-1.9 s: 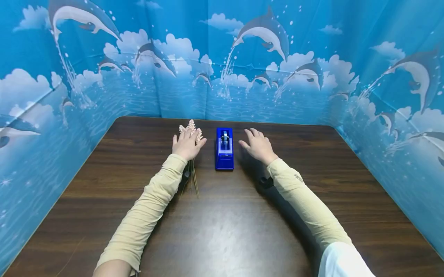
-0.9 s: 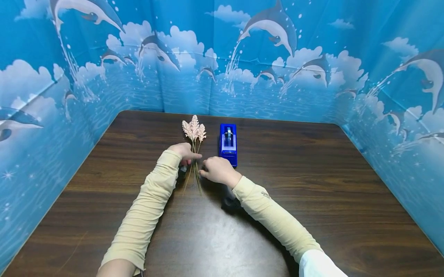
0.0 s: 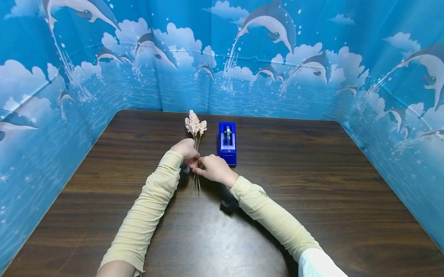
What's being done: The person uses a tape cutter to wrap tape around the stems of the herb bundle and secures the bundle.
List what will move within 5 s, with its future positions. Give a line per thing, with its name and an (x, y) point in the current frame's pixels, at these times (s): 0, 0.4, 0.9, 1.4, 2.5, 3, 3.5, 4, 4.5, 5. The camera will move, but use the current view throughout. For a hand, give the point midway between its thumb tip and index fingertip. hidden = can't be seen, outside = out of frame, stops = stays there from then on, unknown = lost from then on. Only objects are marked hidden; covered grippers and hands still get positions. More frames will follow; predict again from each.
pink dried herb bundle: (196, 145) (192, 114) (177, 105) (183, 114) (191, 128) (190, 144) (192, 150) (193, 151) (198, 156) (200, 158)
left hand: (191, 159) (197, 135) (203, 120) (215, 122) (232, 150) (214, 146) (214, 154) (213, 155) (218, 162) (222, 160)
right hand: (190, 169) (198, 152) (210, 137) (228, 121) (231, 137) (230, 144) (233, 152) (236, 139) (227, 149) (226, 142)

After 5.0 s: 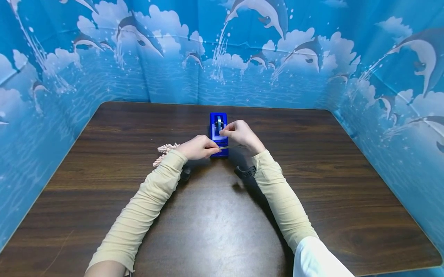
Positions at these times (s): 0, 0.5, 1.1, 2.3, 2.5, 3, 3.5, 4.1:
pink dried herb bundle: (190, 152) (193, 150) (195, 147) (179, 144) stops
left hand: (213, 153) (214, 151) (215, 145) (205, 146) stops
right hand: (216, 134) (217, 143) (218, 150) (223, 139) (221, 138) (221, 138) (219, 140) (223, 144)

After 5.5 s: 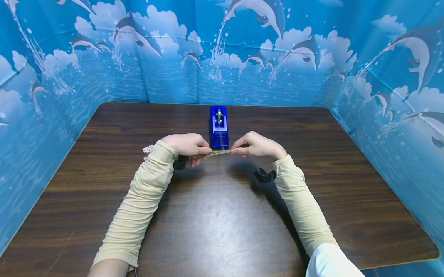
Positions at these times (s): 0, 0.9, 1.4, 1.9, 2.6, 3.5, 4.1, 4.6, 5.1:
pink dried herb bundle: (185, 155) (179, 150) (177, 152) (178, 150) (179, 149) stops

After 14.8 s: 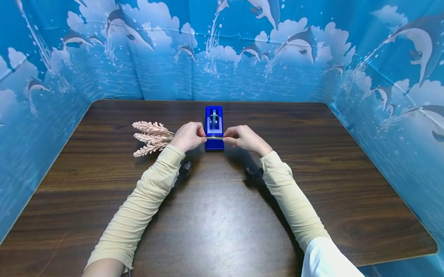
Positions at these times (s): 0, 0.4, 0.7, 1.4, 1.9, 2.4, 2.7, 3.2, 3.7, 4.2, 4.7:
pink dried herb bundle: (173, 138) (174, 142) (174, 137) (175, 136) (175, 152) (176, 153) (176, 154) (177, 150) (176, 145) (176, 147) (178, 143)
left hand: (199, 138) (196, 139) (199, 137) (201, 140) (203, 152) (204, 152) (204, 152) (203, 150) (203, 146) stops
right hand: (219, 140) (219, 142) (220, 140) (218, 143) (220, 148) (226, 149) (226, 150) (225, 148) (224, 148) (222, 146) (221, 146)

